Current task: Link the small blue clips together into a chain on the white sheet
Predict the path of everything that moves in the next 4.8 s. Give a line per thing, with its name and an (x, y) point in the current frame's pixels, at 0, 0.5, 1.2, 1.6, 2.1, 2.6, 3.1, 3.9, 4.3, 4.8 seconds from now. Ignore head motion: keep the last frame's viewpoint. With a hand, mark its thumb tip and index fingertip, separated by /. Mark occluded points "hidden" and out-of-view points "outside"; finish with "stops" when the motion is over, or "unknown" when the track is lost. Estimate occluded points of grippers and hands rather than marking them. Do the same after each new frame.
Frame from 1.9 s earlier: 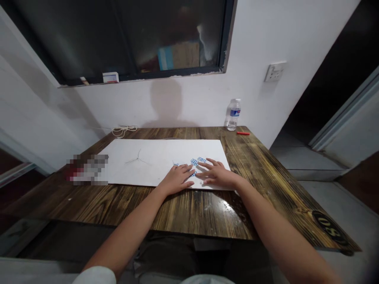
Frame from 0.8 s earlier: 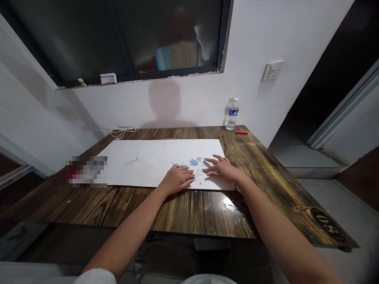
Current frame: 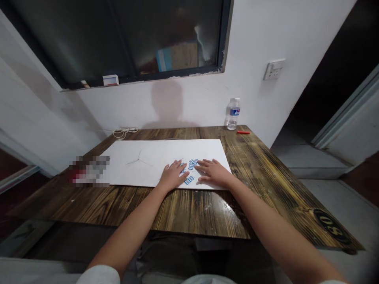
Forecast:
small blue striped clip: (189, 180) (189, 180) (189, 180) (189, 180) (189, 180) (189, 180) (187, 180) (190, 170) (186, 164) (178, 159)
left hand: (188, 173)/(187, 164) (188, 172)/(184, 162) (189, 174)/(185, 162) (188, 173)/(188, 163) (176, 161)/(177, 160) (166, 158)/(170, 165) (176, 162)/(177, 163) (184, 167)/(185, 171) (186, 170)/(185, 171) (178, 161)/(178, 165)
right hand: (198, 180)/(194, 167) (197, 181)/(193, 166) (198, 180)/(196, 163) (198, 181)/(195, 166) (212, 157)/(211, 157) (215, 153)/(215, 154) (189, 189)/(185, 177) (193, 176)/(188, 173) (194, 174)/(185, 166) (191, 183)/(191, 178)

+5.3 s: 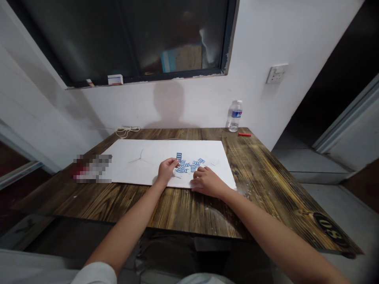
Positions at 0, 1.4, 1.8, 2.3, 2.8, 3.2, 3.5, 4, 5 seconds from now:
small blue striped clip: (179, 157) (190, 166) (193, 169) (193, 171) (193, 171) (186, 163) (180, 159) (182, 159) (192, 167)
left hand: (179, 160)/(179, 164) (189, 170)/(188, 174) (190, 172)/(190, 177) (192, 174)/(191, 178) (192, 175)/(191, 177) (185, 167)/(185, 169) (180, 163)/(181, 166) (181, 163)/(181, 166) (191, 172)/(190, 176)
right hand: (193, 191)/(192, 185) (198, 166)/(198, 169) (197, 168)/(198, 173) (196, 169)/(196, 172) (196, 169)/(197, 172) (199, 172)/(199, 169) (199, 176)/(199, 176) (202, 172)/(202, 175) (195, 170)/(196, 174)

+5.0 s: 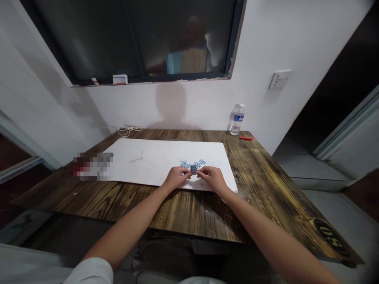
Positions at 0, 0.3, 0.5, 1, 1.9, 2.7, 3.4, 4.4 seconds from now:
small blue striped clip: (193, 169) (186, 161) (185, 162) (186, 162) (191, 169) (188, 164) (186, 165) (179, 159)
left hand: (192, 173)/(191, 177) (186, 166)/(186, 170) (185, 166)/(185, 169) (186, 166)/(186, 169) (192, 171)/(189, 177) (190, 169)/(189, 174) (184, 169)/(185, 170) (179, 163)/(179, 165)
right hand: (197, 172)/(197, 175) (199, 171)/(197, 171) (197, 173)/(196, 172) (196, 174)/(196, 174) (195, 173)/(194, 172) (196, 174)/(193, 170) (201, 159)/(201, 158) (199, 166)/(200, 166)

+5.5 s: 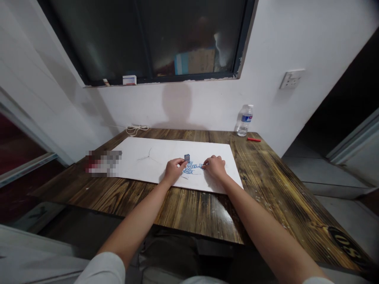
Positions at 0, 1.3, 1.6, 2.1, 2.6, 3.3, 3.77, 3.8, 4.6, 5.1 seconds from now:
small blue striped clip: (203, 166) (203, 167) (202, 167) (200, 167) (200, 166) (194, 158) (191, 160) (191, 160) hidden hidden
right hand: (203, 166)/(204, 165) (204, 166)/(204, 167) (203, 166)/(204, 165) (202, 166)/(204, 168) (205, 165)/(204, 165) (198, 159)/(194, 158) (194, 159)/(196, 160) (194, 159)/(195, 160) (192, 163)/(196, 165) (204, 154)/(203, 155)

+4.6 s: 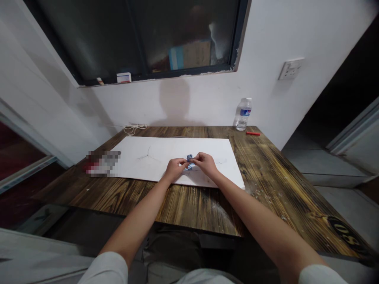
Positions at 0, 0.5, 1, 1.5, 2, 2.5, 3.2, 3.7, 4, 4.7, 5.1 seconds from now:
small blue striped clip: (189, 158) (186, 156) (183, 154) (182, 154) (183, 154) (183, 154) (183, 154) (185, 156) (190, 160) stops
small blue striped clip: hidden hidden (207, 159) (206, 160) (206, 160) (205, 160) (205, 154) (197, 154) (193, 160) hidden hidden
left hand: (190, 163)/(189, 166) (187, 160)/(186, 164) (184, 158)/(184, 162) (184, 158)/(183, 162) (184, 158)/(183, 162) (184, 158)/(183, 162) (184, 158)/(183, 163) (187, 160)/(186, 165) (191, 165)/(189, 168) stops
right hand: (191, 160)/(195, 162) (203, 150)/(202, 151) (207, 159)/(211, 159) (207, 161)/(209, 161) (208, 161)/(207, 161) (208, 160)/(207, 160) (206, 153)/(205, 154) (198, 153)/(199, 155) (194, 160)/(194, 160) (193, 163)/(193, 162) (191, 163)/(193, 164)

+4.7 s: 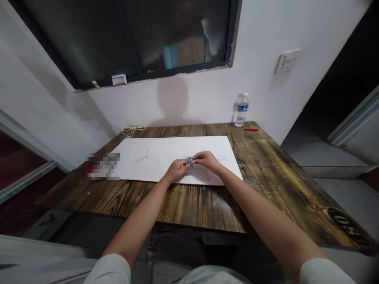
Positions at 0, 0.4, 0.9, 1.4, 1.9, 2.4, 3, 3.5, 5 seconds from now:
small blue striped clip: (189, 161) (189, 162) (189, 158) (178, 152) (179, 152) stops
left hand: (191, 165)/(189, 170) (189, 164)/(188, 168) (187, 161)/(186, 160) (177, 155)/(176, 155) (178, 155)/(177, 154) stops
right hand: (191, 163)/(191, 161) (189, 162)/(192, 163) (190, 158)/(190, 159) (196, 167)/(198, 167) (196, 166)/(197, 167) (197, 165)/(198, 168) (194, 158)/(194, 160) (192, 159)/(192, 161) (184, 170)/(185, 170)

